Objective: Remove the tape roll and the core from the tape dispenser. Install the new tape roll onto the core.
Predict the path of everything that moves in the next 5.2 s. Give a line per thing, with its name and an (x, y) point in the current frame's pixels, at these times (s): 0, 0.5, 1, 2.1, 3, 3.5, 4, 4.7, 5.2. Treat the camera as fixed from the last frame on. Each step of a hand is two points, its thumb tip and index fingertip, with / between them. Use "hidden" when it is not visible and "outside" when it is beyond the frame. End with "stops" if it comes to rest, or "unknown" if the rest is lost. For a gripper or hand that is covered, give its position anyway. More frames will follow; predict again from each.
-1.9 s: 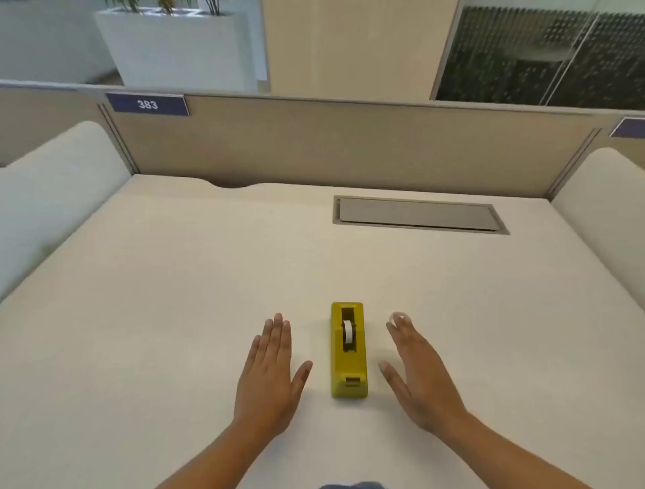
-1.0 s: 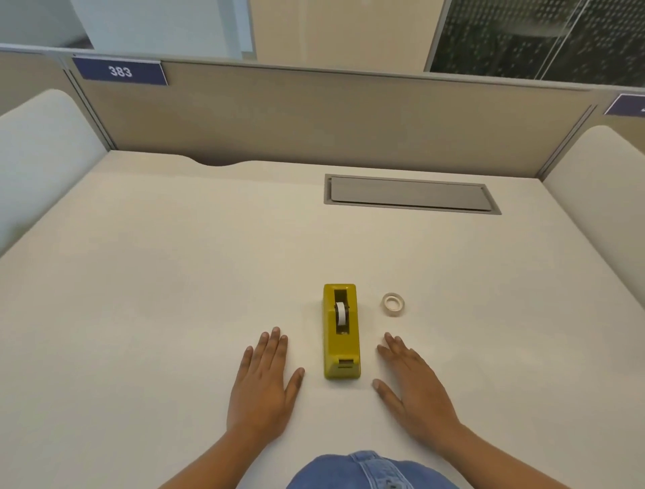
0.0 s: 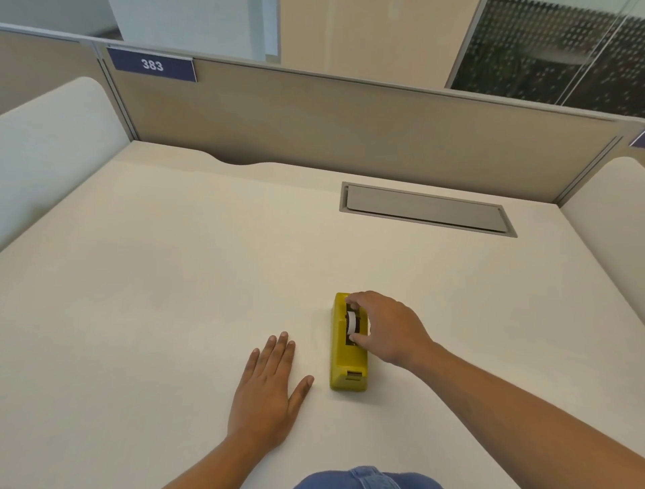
white used tape roll: (352, 324) (352, 321) (353, 316) (364, 328) (375, 335) (394, 351) (396, 349) (396, 355) (396, 355)
black tape core: hidden hidden hidden (355, 326) (355, 335) (350, 335) (355, 326) (353, 310) (349, 311)
left hand: (308, 375)/(289, 335) (309, 373)/(290, 335) (310, 375)/(289, 334) (340, 322)/(334, 302) (356, 340)/(351, 333) (351, 340)/(347, 336) (355, 330)/(350, 328) (352, 311)/(349, 309) (346, 314)/(346, 309)
right hand: (348, 335)/(346, 297) (346, 329)/(343, 287) (348, 324)/(342, 293) (356, 341)/(353, 310) (372, 347)/(364, 315) (390, 359)/(396, 343) (393, 350)/(396, 339) (400, 327)/(404, 299) (404, 322)/(405, 301)

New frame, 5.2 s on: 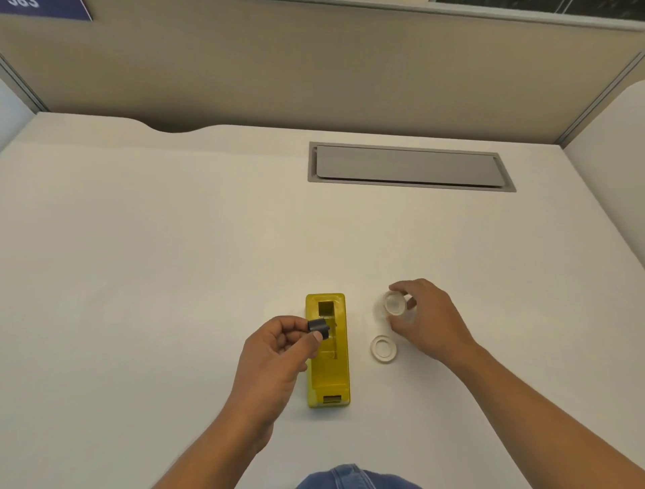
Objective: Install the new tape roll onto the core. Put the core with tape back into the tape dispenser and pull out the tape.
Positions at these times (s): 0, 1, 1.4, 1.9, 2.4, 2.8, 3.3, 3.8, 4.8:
black tape core: (319, 329) (333, 411) (341, 421) (348, 416) (351, 420) (359, 427) (347, 421) (345, 386) (327, 326)
new clear tape roll: (395, 303) (364, 410) (362, 437) (361, 434) (355, 435) (348, 443) (348, 437) (347, 393) (329, 326)
left hand: (316, 334)/(316, 327) (337, 429)/(329, 388) (345, 434)/(340, 403) (347, 423)/(351, 399) (335, 409)/(344, 404) (336, 410)/(346, 413) (325, 402)/(341, 411) (296, 364)/(301, 362) (291, 357)/(278, 322)
right hand: (390, 318)/(390, 291) (363, 434)/(363, 375) (359, 461)/(356, 392) (358, 459)/(354, 390) (354, 464)/(348, 390) (346, 471)/(342, 396) (348, 463)/(343, 390) (347, 419)/(344, 362) (329, 343)/(328, 313)

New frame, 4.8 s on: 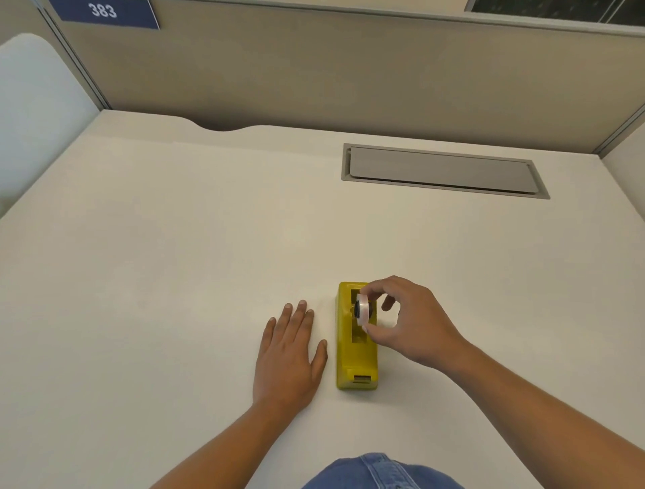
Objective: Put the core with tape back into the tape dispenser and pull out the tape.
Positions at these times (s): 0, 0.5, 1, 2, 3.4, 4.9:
new clear tape roll: (363, 309) (359, 310) (359, 312) (358, 318) (358, 320) hidden
left hand: (322, 339)/(310, 306) (323, 339)/(310, 307) (323, 338)/(310, 306) (323, 339)/(309, 307) (338, 334)/(329, 297) (362, 334)/(361, 295)
right hand: (362, 325)/(361, 297) (358, 326)/(355, 296) (359, 327)/(355, 297) (355, 329)/(353, 302) (356, 320)/(354, 308) (354, 304)/(358, 310)

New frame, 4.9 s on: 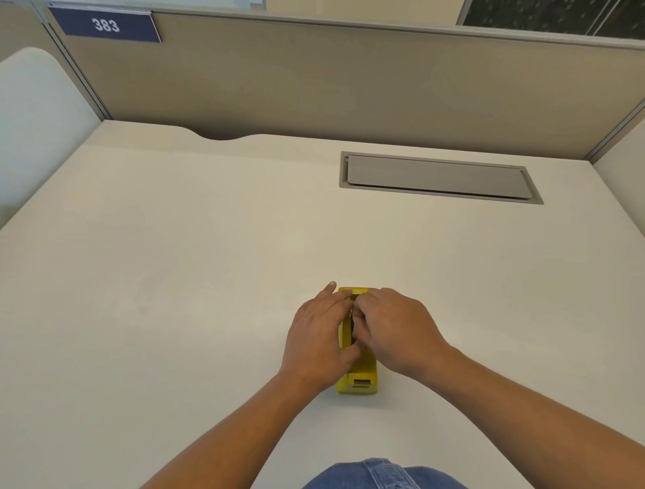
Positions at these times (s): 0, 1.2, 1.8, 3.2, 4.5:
left hand: (362, 338)/(360, 300) (363, 387)/(349, 298) (362, 384)/(341, 308) (361, 384)/(341, 308) (325, 366)/(319, 313)
right hand: (353, 309)/(357, 314) (347, 377)/(355, 375) (362, 402)/(369, 398) (368, 397)/(376, 394) (382, 372)/(389, 368)

